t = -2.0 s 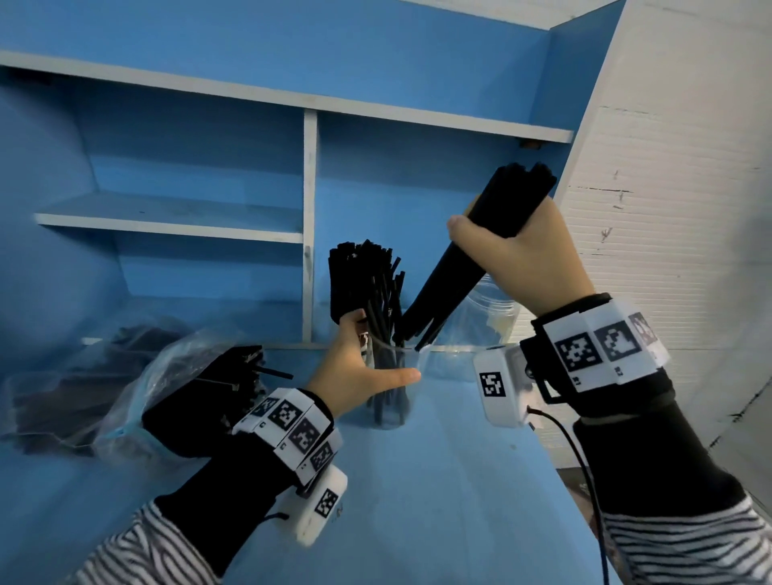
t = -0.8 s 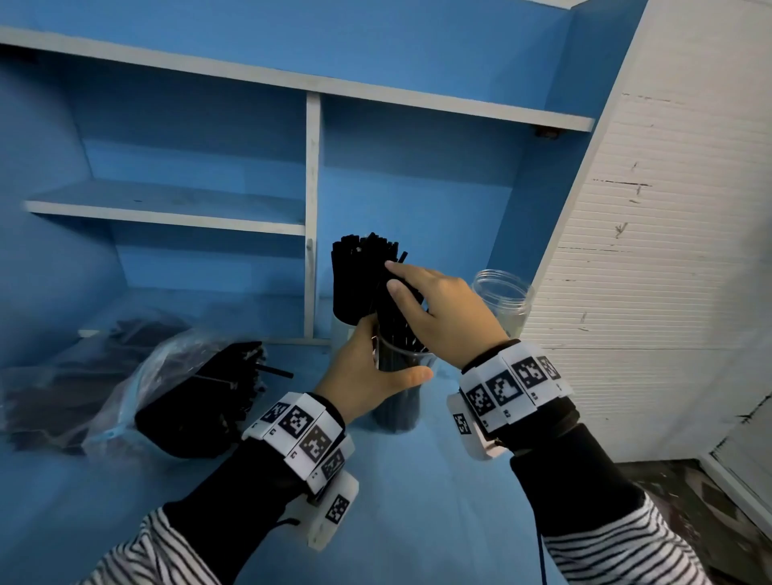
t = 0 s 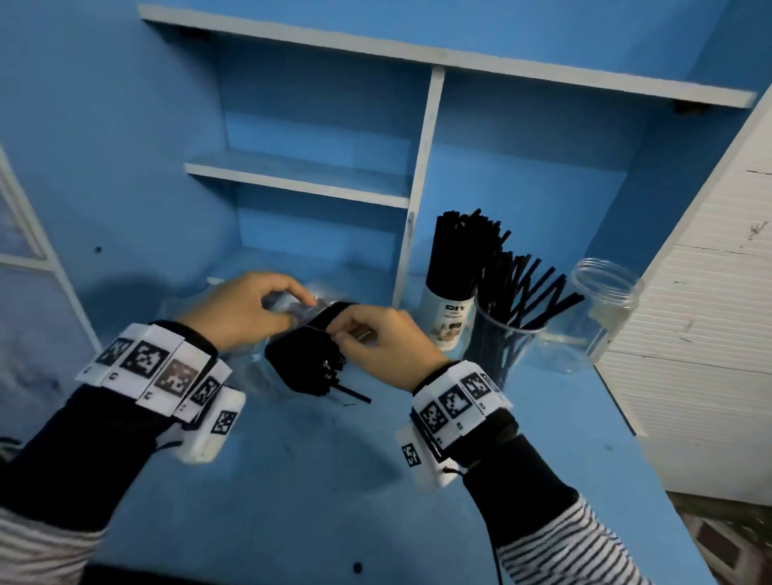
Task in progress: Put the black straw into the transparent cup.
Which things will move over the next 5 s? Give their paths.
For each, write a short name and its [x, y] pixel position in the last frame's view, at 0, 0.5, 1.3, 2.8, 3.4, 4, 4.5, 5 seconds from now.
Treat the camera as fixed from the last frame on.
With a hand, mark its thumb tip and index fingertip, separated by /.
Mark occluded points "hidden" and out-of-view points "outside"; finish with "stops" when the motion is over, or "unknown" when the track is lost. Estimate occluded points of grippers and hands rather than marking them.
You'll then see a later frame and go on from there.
clear plastic bag of black straws: [280, 332] [259, 336] stops
bundle of black straws: hidden [298, 338] [296, 324] [431, 302] [427, 307] [439, 338] [432, 347] [473, 350]
left hand: [296, 324]/[313, 308] [277, 310]/[290, 281] [272, 299]/[287, 270] [452, 315]/[433, 323] [456, 322]/[420, 335] [477, 360]/[465, 357] [469, 360]/[450, 385] [535, 399]/[497, 411]
right hand: [343, 336]/[331, 335] [284, 354]/[278, 318] [308, 324]/[287, 304] [467, 289]/[452, 250] [448, 241]/[428, 232] [431, 284]/[424, 251] [418, 301]/[418, 258] [443, 324]/[439, 315]

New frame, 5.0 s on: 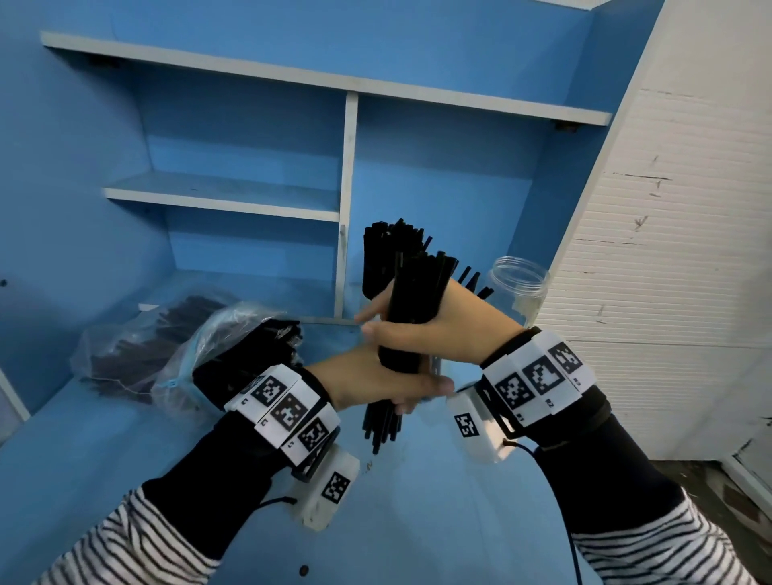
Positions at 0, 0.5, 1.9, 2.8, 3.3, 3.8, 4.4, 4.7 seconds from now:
clear plastic bag of black straws: [187, 356] [187, 356] [187, 356] [187, 356] [187, 356] [203, 363] [183, 363] [175, 363]
bundle of black straws: [402, 347] [475, 224] [435, 315] [435, 315] hidden hidden hidden hidden
left hand: [452, 384]/[419, 398] [468, 329]/[401, 258] [460, 344]/[424, 299] [462, 342]/[422, 301] [380, 330]/[379, 297] [215, 354]/[238, 329] [207, 334]/[212, 310] [201, 331]/[209, 303]
right hand: [364, 325]/[362, 318] [457, 184]/[471, 206] [443, 245]/[438, 212] [456, 230]/[436, 229] [428, 257]/[421, 239] [267, 367]/[263, 353] [228, 379]/[204, 348] [230, 363]/[219, 340]

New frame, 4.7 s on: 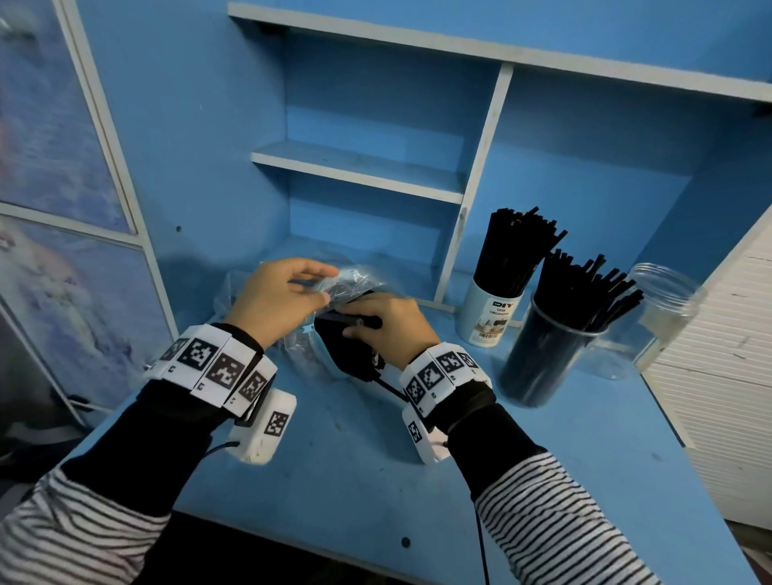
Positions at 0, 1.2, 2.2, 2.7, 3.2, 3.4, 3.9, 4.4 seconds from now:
bundle of black straws, some wrapped: [344, 322] [406, 323] [416, 318] [418, 303] [418, 287] [432, 280] [491, 321] [476, 349]
left hand: [330, 295]/[340, 270] [402, 319]/[406, 275] [442, 338]/[434, 330] [455, 317]/[453, 311] [461, 304]/[449, 302] [472, 294]/[469, 294] [562, 324]/[554, 302] [527, 367]/[518, 348]
right hand: [346, 330]/[338, 306] [426, 331]/[408, 308] [459, 309]/[437, 270] [444, 286]/[437, 264] [455, 269]/[451, 258] [473, 257]/[462, 232] [506, 253]/[490, 227] [496, 297]/[484, 278]

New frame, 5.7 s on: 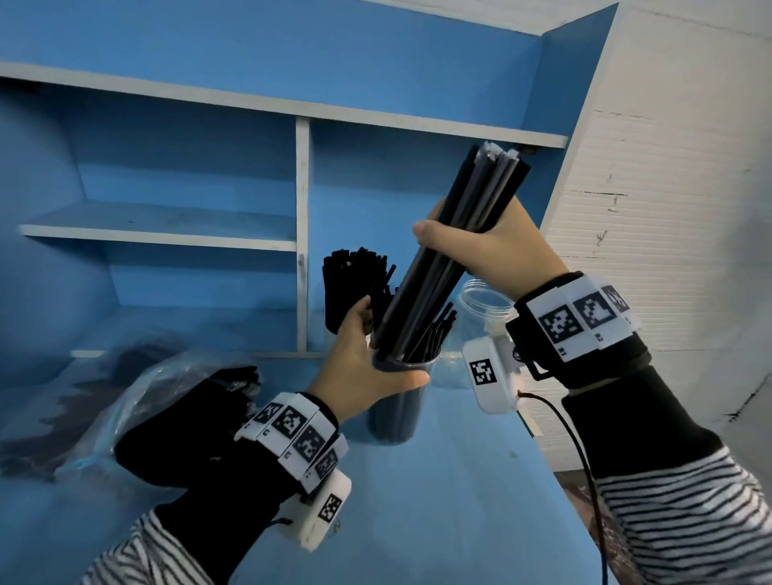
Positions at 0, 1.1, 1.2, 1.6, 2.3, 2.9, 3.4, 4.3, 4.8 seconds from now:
clear plastic bag of black straws: [139, 410] [139, 410] [139, 410] [139, 410] [139, 410] [137, 423] [132, 421] stops
bundle of black straws, some wrapped: [443, 259] [412, 334] [410, 336] hidden hidden hidden hidden hidden hidden
bundle of black straws, some wrapped: hidden hidden hidden hidden hidden hidden [179, 425] [168, 414] [183, 410]
left hand: [429, 377]/[383, 299] [427, 373]/[396, 319] [426, 373]/[397, 320] [427, 372]/[396, 322] [325, 355]/[320, 318] [171, 409]/[189, 378] [154, 383]/[154, 363] [149, 380]/[150, 355] [143, 380]/[146, 358]
right hand: [416, 222]/[431, 230] [399, 284]/[425, 238] [417, 257]/[447, 200] [400, 280]/[394, 255] [376, 294]/[372, 288] [225, 444]/[213, 434] [175, 452]/[161, 405] [184, 422]/[177, 398] [219, 408]/[210, 388]

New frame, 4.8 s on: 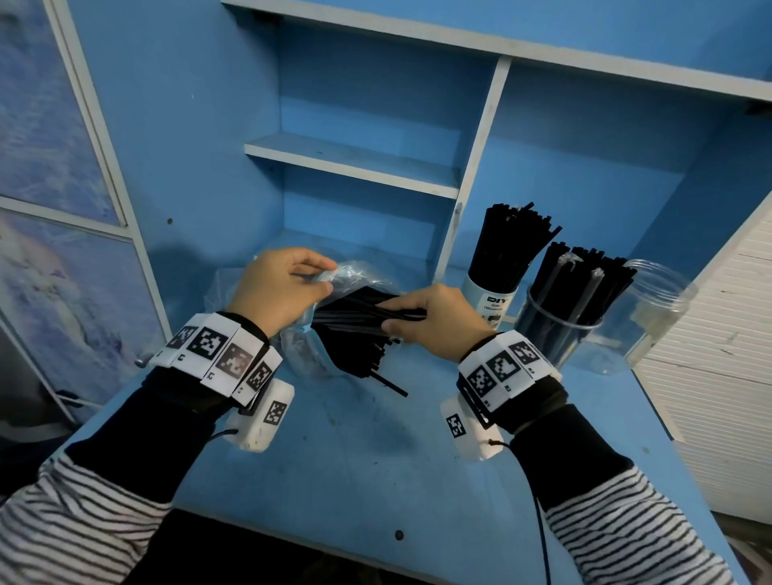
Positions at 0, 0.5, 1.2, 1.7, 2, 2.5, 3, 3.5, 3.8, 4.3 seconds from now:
bundle of black straws, some wrapped: [356, 316] [422, 326] [474, 274] [478, 303] [470, 333] [465, 337] [507, 301] [561, 270] [640, 219] [628, 244]
left hand: [332, 284]/[337, 266] [444, 367]/[454, 301] [504, 287]/[479, 307] [511, 309]/[507, 329] [510, 358]/[500, 363] [504, 359]/[487, 378] [540, 338]/[534, 357] [591, 340]/[566, 276] [595, 350]/[541, 265] [580, 351]/[541, 285]
right hand: [385, 322]/[377, 305] [455, 337]/[437, 323] [537, 214]/[548, 158] [495, 239]/[490, 202] [486, 285]/[476, 262] [483, 289]/[472, 270] [498, 301]/[509, 248] [547, 261]/[553, 275] [622, 200]/[626, 223] [635, 209]/[639, 230]

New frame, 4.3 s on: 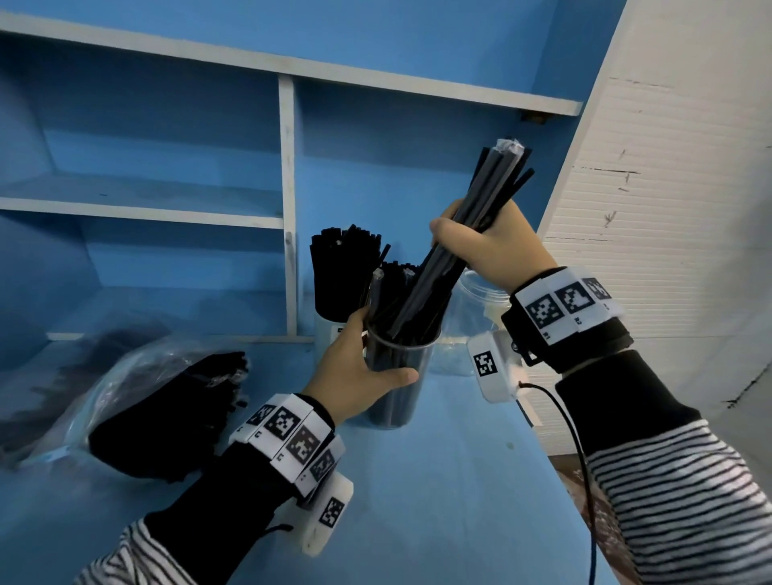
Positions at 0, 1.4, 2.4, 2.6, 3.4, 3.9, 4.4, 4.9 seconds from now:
bundle of black straws, some wrapped: [449, 253] [397, 317] [398, 334] [398, 334] [398, 334] [398, 334] hidden hidden
right hand: [435, 223]/[446, 243] [405, 254]/[413, 237] [396, 272]/[385, 252] [432, 268]/[415, 242] [435, 251]/[432, 256] [429, 265]/[422, 268] [396, 278]/[381, 263] [374, 282]/[362, 274]

